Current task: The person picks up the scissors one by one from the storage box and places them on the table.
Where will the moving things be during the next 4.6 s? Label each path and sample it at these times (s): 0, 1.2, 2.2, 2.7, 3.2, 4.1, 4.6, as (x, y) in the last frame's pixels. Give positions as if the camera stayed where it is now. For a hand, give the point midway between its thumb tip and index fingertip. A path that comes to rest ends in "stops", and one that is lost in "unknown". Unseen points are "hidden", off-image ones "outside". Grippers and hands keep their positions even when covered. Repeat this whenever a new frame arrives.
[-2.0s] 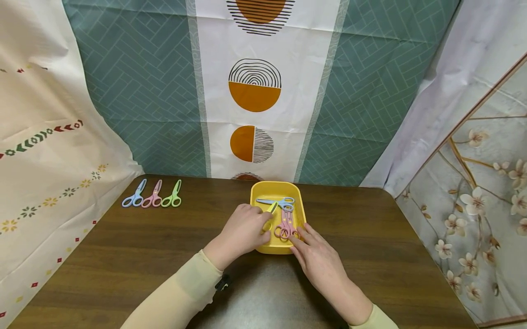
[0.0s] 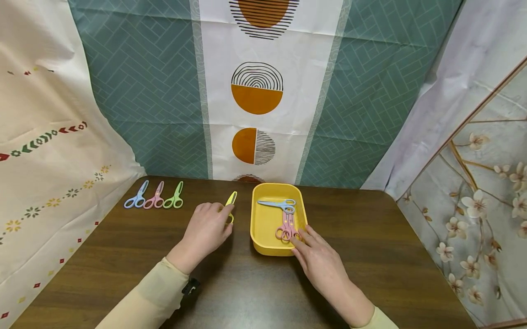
yellow scissors: (228, 205) (219, 215) (218, 217) (218, 216) (212, 211) (205, 200) (200, 196)
left hand: (228, 216) (218, 226) (221, 236) (222, 237) (217, 232) (212, 219) (208, 214)

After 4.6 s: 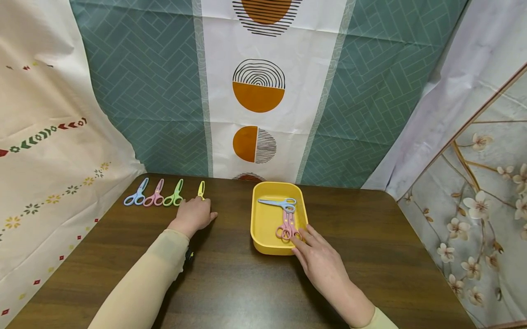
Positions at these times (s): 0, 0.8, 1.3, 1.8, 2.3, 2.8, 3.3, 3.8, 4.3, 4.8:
left hand: (208, 212) (205, 209) (204, 209) (204, 210) (204, 207) (211, 202) (228, 208) (225, 215) (215, 217) (211, 214)

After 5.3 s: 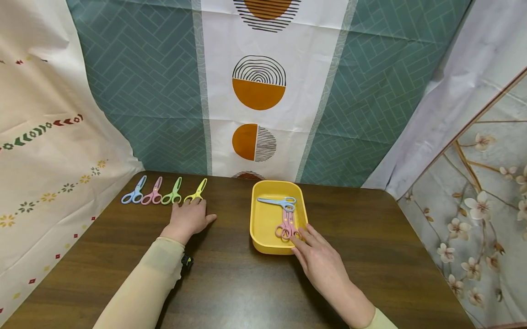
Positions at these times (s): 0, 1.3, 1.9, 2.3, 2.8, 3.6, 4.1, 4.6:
left hand: (206, 210) (223, 202) (248, 208) (265, 214) (280, 218) (287, 214) (290, 216) (292, 218)

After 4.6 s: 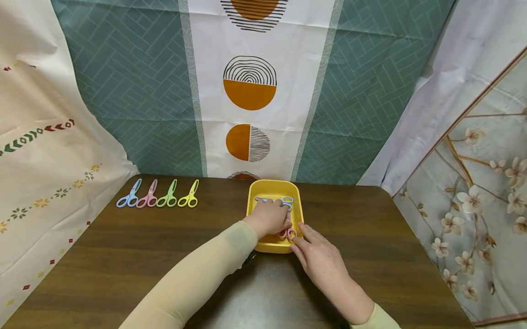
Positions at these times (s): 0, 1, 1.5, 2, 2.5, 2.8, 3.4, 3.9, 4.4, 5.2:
blue scissors: (278, 201) (276, 207) (278, 209) (277, 209) (280, 209) (282, 211) (282, 211) (279, 208) (275, 206) (259, 212)
left hand: (287, 217) (281, 224) (281, 220) (287, 217) (284, 220) (285, 223) (285, 222) (282, 216) (277, 217) (259, 224)

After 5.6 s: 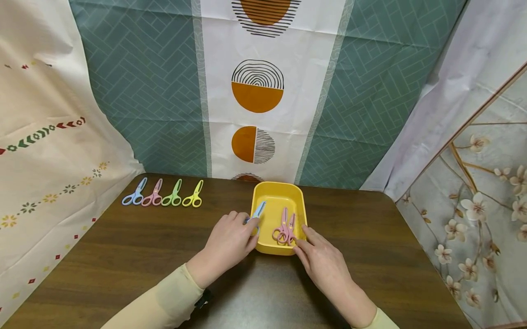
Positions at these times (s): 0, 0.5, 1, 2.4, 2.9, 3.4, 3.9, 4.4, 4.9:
blue scissors: (255, 216) (242, 215) (236, 212) (226, 221) (226, 222) (225, 223) (227, 222) (223, 216) (222, 209)
left hand: (254, 229) (242, 228) (235, 223) (226, 237) (228, 243) (229, 249) (230, 246) (229, 237) (228, 228)

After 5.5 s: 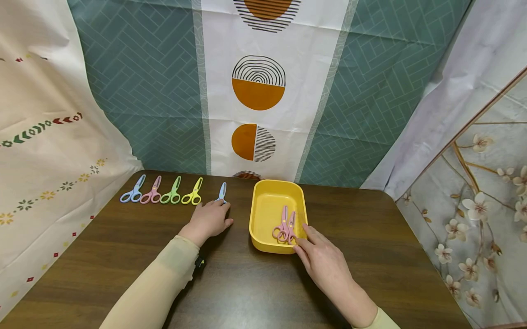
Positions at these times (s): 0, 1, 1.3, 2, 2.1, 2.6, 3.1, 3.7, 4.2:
left hand: (228, 214) (223, 208) (222, 209) (221, 208) (221, 206) (229, 198) (248, 203) (270, 218) (282, 225)

